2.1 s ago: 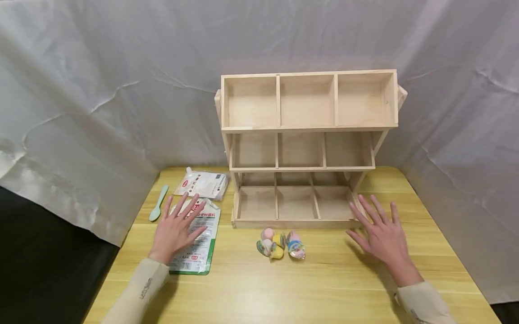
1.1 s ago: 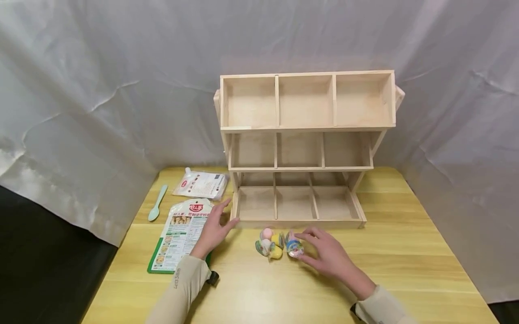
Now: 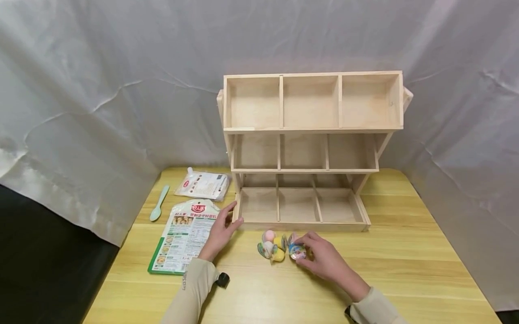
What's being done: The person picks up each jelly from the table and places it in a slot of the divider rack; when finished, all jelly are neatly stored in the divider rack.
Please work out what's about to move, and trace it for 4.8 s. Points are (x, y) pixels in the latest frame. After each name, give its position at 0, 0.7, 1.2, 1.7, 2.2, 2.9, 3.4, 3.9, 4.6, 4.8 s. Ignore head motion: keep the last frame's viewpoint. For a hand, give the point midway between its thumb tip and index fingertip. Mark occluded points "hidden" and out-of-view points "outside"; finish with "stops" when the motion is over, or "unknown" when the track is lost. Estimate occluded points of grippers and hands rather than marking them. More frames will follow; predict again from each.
pink jelly cup: (298, 252) (298, 252) (298, 251) (294, 243) (284, 230) (265, 210) (258, 199) (252, 196) stops
right hand: (297, 253) (297, 251) (298, 251) (295, 243) (284, 230) (266, 209) (259, 199) (251, 197) (252, 200) (252, 201)

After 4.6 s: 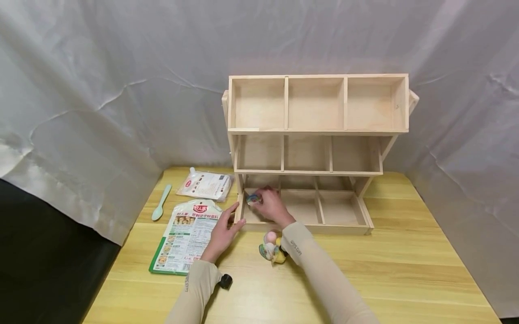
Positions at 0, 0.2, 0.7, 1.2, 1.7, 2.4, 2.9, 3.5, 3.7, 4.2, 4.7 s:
right hand: (254, 201) (254, 202) (254, 202) (253, 203) (264, 201) (289, 228) (297, 238) stops

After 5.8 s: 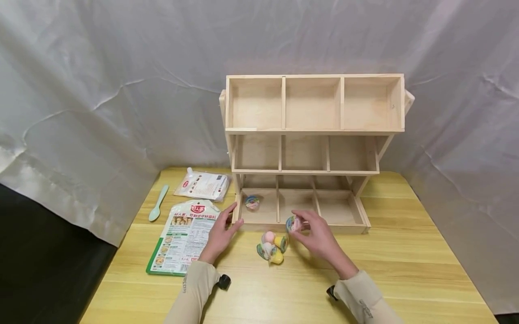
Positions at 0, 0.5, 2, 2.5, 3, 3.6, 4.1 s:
pink jelly cup: (294, 224) (286, 220) (274, 210) (273, 208) (271, 209) (268, 210) (266, 211)
right hand: (293, 223) (285, 220) (271, 211) (270, 209) (268, 210) (265, 211) (264, 212)

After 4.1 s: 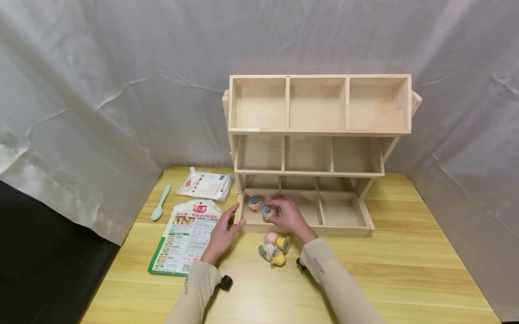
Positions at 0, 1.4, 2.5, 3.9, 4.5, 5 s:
yellow jelly cup: (284, 244) (284, 244) (284, 244) (282, 243) (284, 235) (289, 227)
right hand: (266, 213) (265, 214) (280, 223) (280, 244) (282, 234) (288, 228)

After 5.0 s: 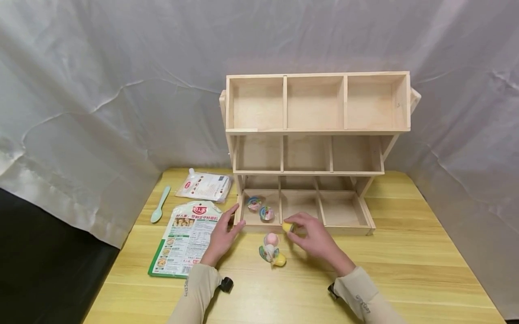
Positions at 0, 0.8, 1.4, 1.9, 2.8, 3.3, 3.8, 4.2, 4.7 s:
yellow jelly cup: (289, 227) (294, 216) (290, 209) stops
right hand: (287, 228) (292, 215) (287, 208) (286, 210) (285, 209) (287, 205) (286, 204) (286, 204) (282, 218)

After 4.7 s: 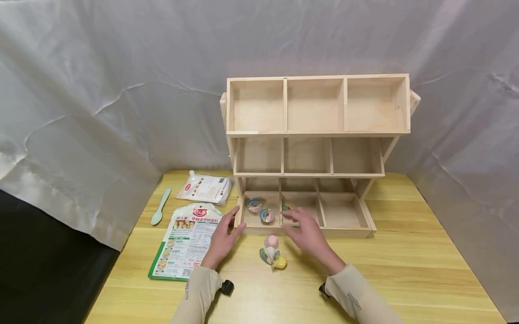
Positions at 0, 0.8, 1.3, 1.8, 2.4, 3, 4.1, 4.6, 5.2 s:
yellow jelly cup: (280, 263) (280, 260) (281, 258) (283, 252) (286, 240) (295, 220) (299, 211) stops
right hand: (283, 220) (275, 260) (276, 258) (278, 252) (281, 241) (292, 220) (296, 211) stops

